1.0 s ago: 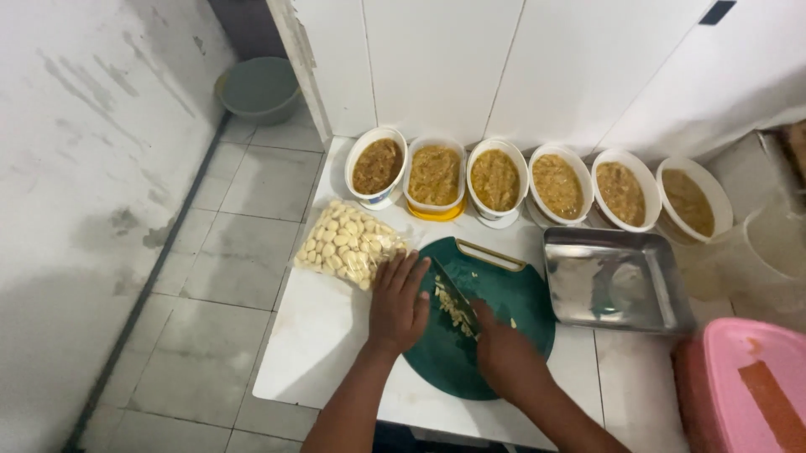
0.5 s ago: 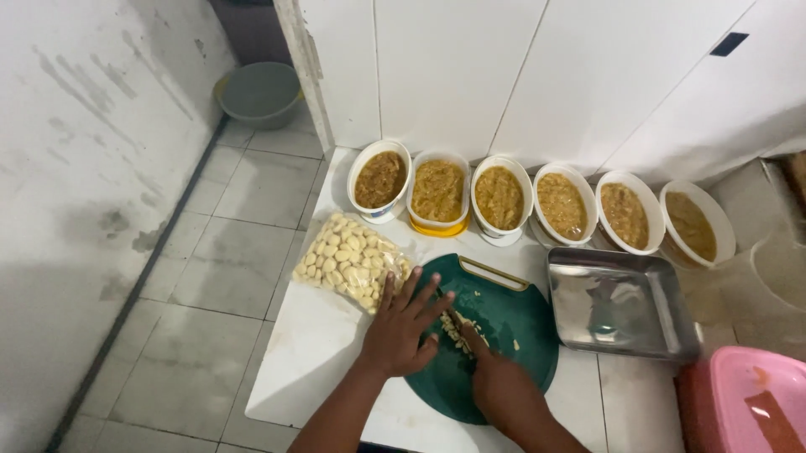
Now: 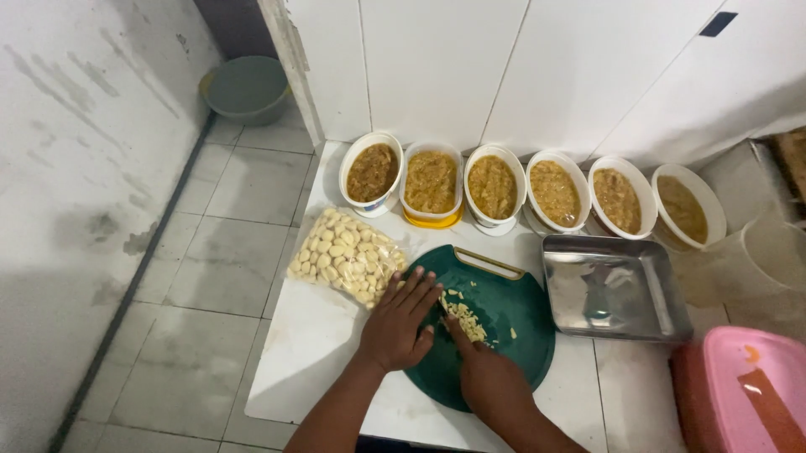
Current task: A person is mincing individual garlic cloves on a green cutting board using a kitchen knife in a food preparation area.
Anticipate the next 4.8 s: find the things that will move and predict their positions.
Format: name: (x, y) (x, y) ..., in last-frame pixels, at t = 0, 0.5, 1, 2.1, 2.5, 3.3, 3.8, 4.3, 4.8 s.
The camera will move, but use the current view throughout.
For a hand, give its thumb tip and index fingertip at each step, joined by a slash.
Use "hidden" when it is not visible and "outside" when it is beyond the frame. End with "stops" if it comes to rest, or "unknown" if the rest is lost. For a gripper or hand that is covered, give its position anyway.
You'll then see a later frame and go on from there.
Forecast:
left hand: (430, 324)/(442, 284) (439, 328)/(444, 283) (443, 331)/(446, 283) (455, 350)/(443, 278) (456, 355)/(446, 281) stops

